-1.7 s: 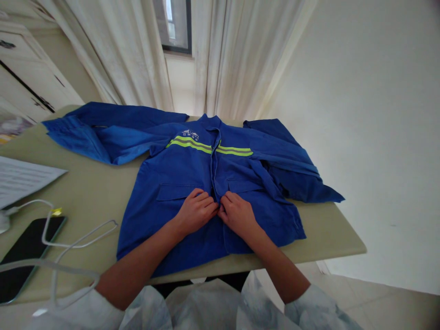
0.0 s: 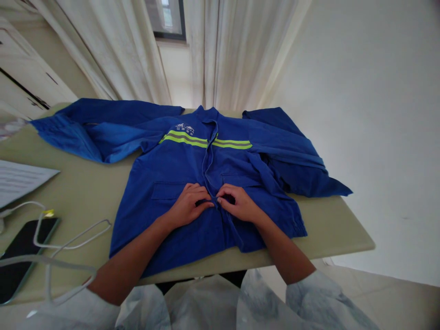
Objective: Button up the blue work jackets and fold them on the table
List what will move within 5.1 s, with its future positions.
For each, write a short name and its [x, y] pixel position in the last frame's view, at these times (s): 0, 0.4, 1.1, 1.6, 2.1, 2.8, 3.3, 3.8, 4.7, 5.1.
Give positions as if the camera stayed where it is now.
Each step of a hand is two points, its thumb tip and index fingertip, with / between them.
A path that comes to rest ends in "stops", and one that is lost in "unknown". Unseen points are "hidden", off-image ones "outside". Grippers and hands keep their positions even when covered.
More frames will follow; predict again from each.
right hand: [218, 200]/[217, 202] [218, 202]/[215, 200] [219, 205]/[214, 205] [218, 205]/[215, 203] [220, 206]/[217, 207] [218, 205]/[214, 206] [219, 209]/[217, 211] [218, 204]/[213, 206] stops

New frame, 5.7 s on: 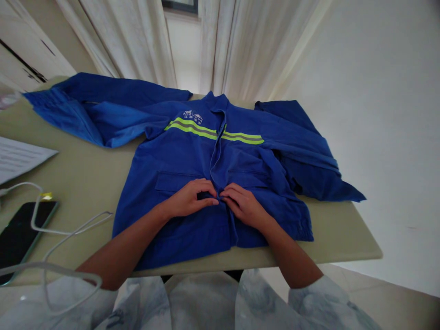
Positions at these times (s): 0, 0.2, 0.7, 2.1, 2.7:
blue work jacket with yellow reflective stripes: [212, 170] [213, 170] [213, 170] [216, 198] [216, 184]
left hand: [220, 204]/[217, 201] [220, 201]/[217, 201] [221, 202]/[216, 202] [249, 273]/[244, 257] [169, 200]/[169, 177]
right hand: [224, 198]/[218, 199] [224, 199]/[221, 198] [222, 199]/[223, 199] [244, 263]/[245, 264] [238, 248]/[240, 218]

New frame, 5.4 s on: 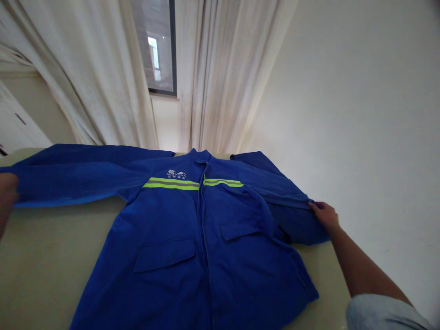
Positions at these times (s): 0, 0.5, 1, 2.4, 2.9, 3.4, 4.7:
blue work jacket with yellow reflective stripes: hidden [203, 223] [202, 225] [198, 228] [198, 222] [200, 221] [198, 232]

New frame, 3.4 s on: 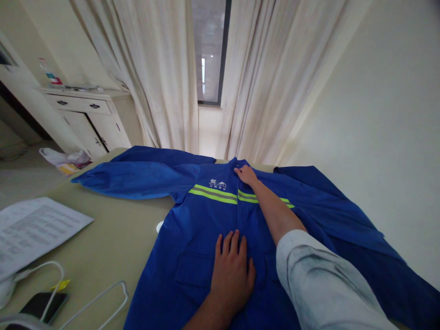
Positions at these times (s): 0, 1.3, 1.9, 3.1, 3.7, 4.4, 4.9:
blue work jacket with yellow reflective stripes: [238, 236] [238, 248] [244, 248] [248, 257] [249, 259] [245, 259] [245, 255]
left hand: [250, 258]/[247, 237] [247, 257]/[244, 234] [218, 230]/[211, 210] outside outside [251, 307]/[254, 310] [254, 304]/[254, 304]
right hand: [239, 167]/[241, 170] [245, 234]/[246, 214] outside/[265, 329] outside outside [262, 318]/[263, 315] [263, 305]/[258, 297]

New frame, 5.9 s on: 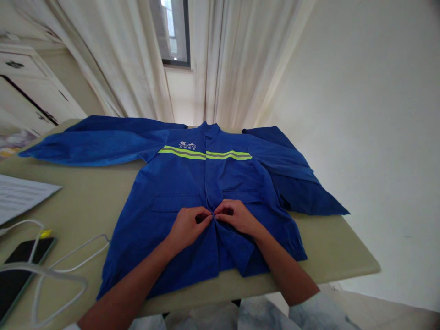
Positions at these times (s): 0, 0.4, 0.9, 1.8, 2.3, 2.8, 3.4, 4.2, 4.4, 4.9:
left hand: [212, 217]/[214, 219] [212, 215]/[212, 217] [212, 215]/[213, 217] [212, 217]/[211, 215] [212, 215]/[209, 211] [214, 217]/[213, 218] [212, 215]/[207, 211] [212, 216]/[210, 213] [211, 224]/[219, 222] [206, 203]/[210, 202]
right hand: [214, 217]/[214, 216] [215, 214]/[215, 214] [217, 214]/[216, 216] [217, 216]/[214, 217] [218, 217]/[214, 218] [218, 217]/[215, 217] [216, 221]/[212, 223] [216, 214]/[214, 214] [213, 202]/[215, 195] [217, 196]/[215, 193]

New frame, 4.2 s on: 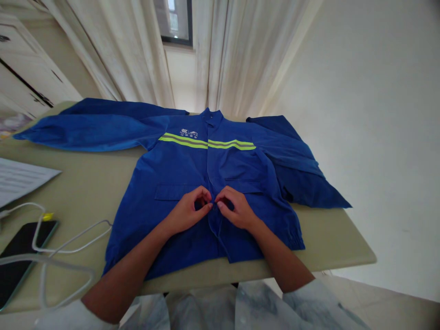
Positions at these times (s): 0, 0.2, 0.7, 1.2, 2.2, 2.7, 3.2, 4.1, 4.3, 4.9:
left hand: [213, 205]/[211, 202] [212, 213]/[220, 211] [207, 192]/[211, 191] [214, 184]/[215, 186] [213, 182]/[215, 181] [212, 181]/[215, 181] [213, 181]/[215, 182] [212, 181]/[214, 181] [212, 181]/[214, 181] [213, 179]/[214, 177]
right hand: [217, 203]/[216, 203] [214, 191]/[216, 184] [218, 186]/[216, 183] [219, 182]/[218, 180] [219, 183]/[216, 181] [218, 182]/[216, 181] [219, 181]/[216, 180] [218, 182]/[214, 179] [218, 183]/[214, 180] [215, 180]/[215, 178]

